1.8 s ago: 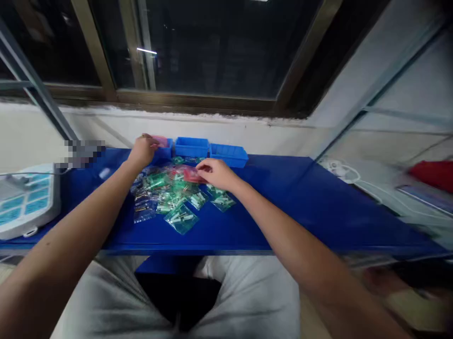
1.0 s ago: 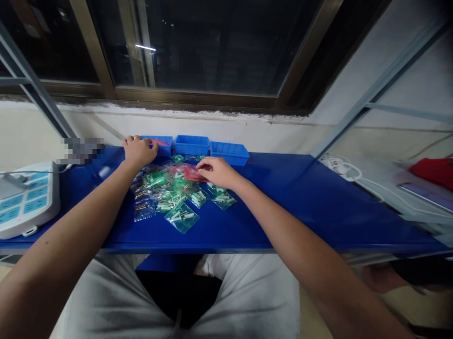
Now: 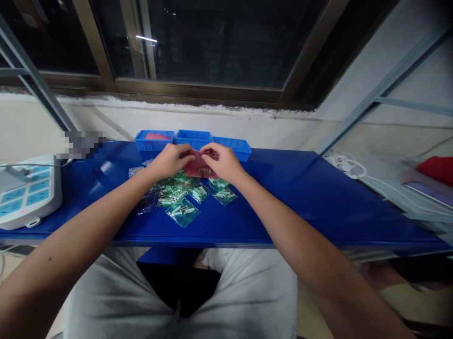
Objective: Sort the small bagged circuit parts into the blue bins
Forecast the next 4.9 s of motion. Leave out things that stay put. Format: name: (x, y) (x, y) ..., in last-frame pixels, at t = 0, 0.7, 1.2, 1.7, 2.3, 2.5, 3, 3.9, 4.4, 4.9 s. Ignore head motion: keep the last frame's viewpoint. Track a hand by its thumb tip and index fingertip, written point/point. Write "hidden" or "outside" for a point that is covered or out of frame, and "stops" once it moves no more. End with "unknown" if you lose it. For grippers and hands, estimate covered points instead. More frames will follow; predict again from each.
pink bag of parts: (197, 160) (198, 155) (198, 154) (198, 152) (198, 145) (197, 146) (198, 150) (153, 132) (162, 137) (160, 136)
left hand: (192, 158)/(193, 160) (190, 150)/(187, 152) (189, 145)/(183, 155) (189, 140)/(183, 153) (187, 133)/(186, 143) (192, 151)/(187, 145) (192, 156)/(194, 145) (149, 133)/(145, 127) (155, 133)/(154, 139) (168, 142)/(169, 139)
right hand: (204, 158)/(199, 154) (207, 153)/(209, 152) (208, 147)/(215, 155) (208, 146)/(211, 152) (215, 135)/(212, 144) (205, 152)/(206, 148) (209, 158)/(204, 139) (204, 155)/(201, 150) (204, 156)/(201, 152) (203, 180)/(195, 165)

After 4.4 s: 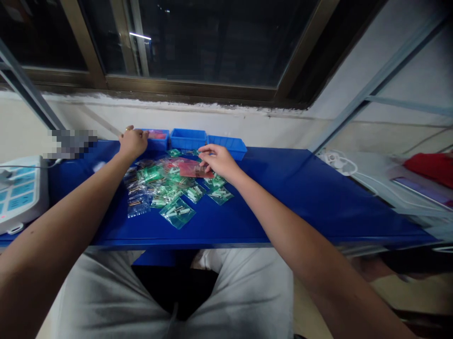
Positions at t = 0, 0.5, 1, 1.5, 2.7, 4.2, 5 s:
pink bag of parts: (195, 169) (194, 169) (195, 153) (190, 152) (190, 150) (150, 133) (153, 135)
left hand: (148, 132)/(147, 138) (162, 141)/(163, 138) (192, 153)/(189, 160) (186, 151)/(181, 155) (185, 153)/(188, 144) (148, 136)/(151, 135) (173, 155)/(177, 149)
right hand: (199, 155)/(196, 152) (198, 180)/(190, 165) (201, 150)/(201, 146) (201, 154)/(204, 155) (202, 152)/(204, 149) (196, 157)/(193, 159) (197, 164)/(193, 167)

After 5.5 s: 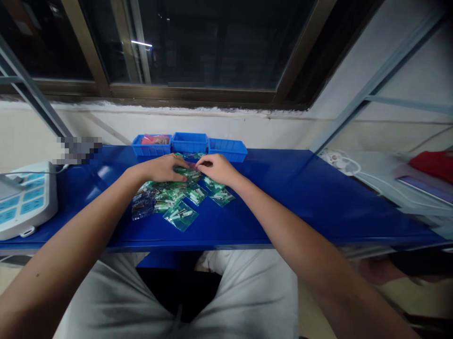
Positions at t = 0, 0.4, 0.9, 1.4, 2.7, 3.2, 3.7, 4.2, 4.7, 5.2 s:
green bag of parts: (184, 175) (180, 159) (195, 162) (196, 162) (197, 155) (230, 144) (226, 147) hidden hidden hidden
pink bag of parts: (193, 166) (198, 167) hidden hidden hidden (227, 169) stops
left hand: (185, 178)/(191, 169) (182, 158)/(182, 159) (191, 156)/(187, 165) (191, 158)/(184, 166) (189, 155)/(188, 150) (188, 173)/(192, 168) (187, 171)/(191, 168) (188, 171)/(191, 169) (189, 168)/(186, 169) (190, 159)/(188, 161)
right hand: (198, 167)/(195, 170) (197, 166)/(194, 163) (201, 158)/(204, 162) (199, 158)/(204, 161) (200, 161)/(198, 146) (236, 145)/(233, 138) (230, 147)/(227, 152) (218, 148)/(219, 155) (204, 157)/(201, 162) (197, 163)/(196, 159)

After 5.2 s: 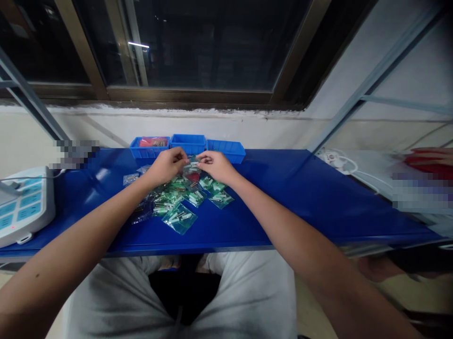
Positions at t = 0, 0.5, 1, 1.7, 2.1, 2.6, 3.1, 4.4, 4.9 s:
green bag of parts: (192, 168) (192, 161) (193, 161) (193, 162) (222, 141) (218, 150) hidden hidden hidden
pink bag of parts: (193, 176) (193, 176) (193, 176) (193, 176) (193, 176) (187, 176) (185, 176) (193, 166) (194, 167)
left hand: (189, 162)/(186, 163) (189, 162)/(185, 165) (189, 155)/(186, 162) (189, 163)/(188, 154) (183, 159)/(184, 157) (190, 181)/(194, 169) (184, 171)/(186, 174) (190, 157)/(188, 146) (189, 157)/(185, 158)
right hand: (195, 165)/(194, 161) (198, 160)/(201, 162) (196, 158)/(201, 161) (196, 162)/(195, 157) (228, 143)/(223, 140) (220, 152)/(216, 150) (210, 154)/(207, 159) (199, 155)/(195, 148) (200, 157)/(203, 157)

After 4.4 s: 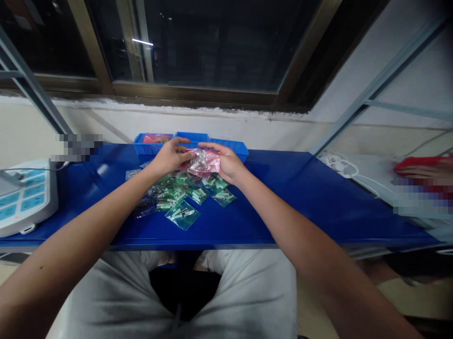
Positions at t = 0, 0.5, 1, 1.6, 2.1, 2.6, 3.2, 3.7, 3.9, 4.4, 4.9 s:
pink bag of parts: (202, 161) (201, 162) (205, 162) (203, 158) (194, 156) (195, 155) (198, 154) (154, 129) (153, 131) (158, 138) (153, 139)
left hand: (195, 154)/(192, 143) (194, 154)/(190, 155) (194, 155)/(191, 152) (190, 156)/(184, 150) (201, 154)/(199, 153) (195, 152)/(193, 150) (196, 157)/(190, 154) (150, 134)/(143, 125) (147, 131)/(146, 128) (161, 140)/(158, 140) (168, 150)/(172, 146)
right hand: (204, 152)/(200, 145) (204, 154)/(207, 155) (210, 152)/(211, 151) (210, 149)/(211, 149) (201, 150)/(201, 150) (202, 154)/(207, 154) (206, 151)/(210, 153) (202, 152)/(203, 155) (200, 154)/(201, 158) stops

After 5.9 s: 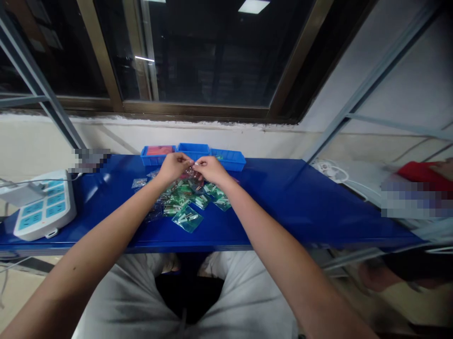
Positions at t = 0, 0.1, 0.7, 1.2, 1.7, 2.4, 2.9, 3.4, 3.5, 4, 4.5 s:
clear bag of parts: (193, 172) (197, 174) (196, 175) (194, 175) (196, 173) (190, 156) (188, 152) hidden hidden hidden hidden
left hand: (194, 162)/(193, 165) (195, 166)/(194, 167) (194, 170)/(192, 171) (195, 168)/(192, 168) (195, 172)/(192, 168) (189, 162)/(192, 153) (190, 156)/(188, 152) (186, 158)/(189, 156) (185, 159)/(188, 158) (191, 175)/(191, 172) (191, 160)/(194, 162)
right hand: (192, 167)/(195, 170) (195, 166)/(198, 169) (200, 169)/(199, 169) (199, 167)/(200, 167) (198, 169)/(199, 167) (202, 170)/(199, 171) (200, 175)/(195, 176) (213, 164)/(209, 166) (212, 165)/(209, 167) (207, 166)/(202, 167) (201, 164)/(204, 157)

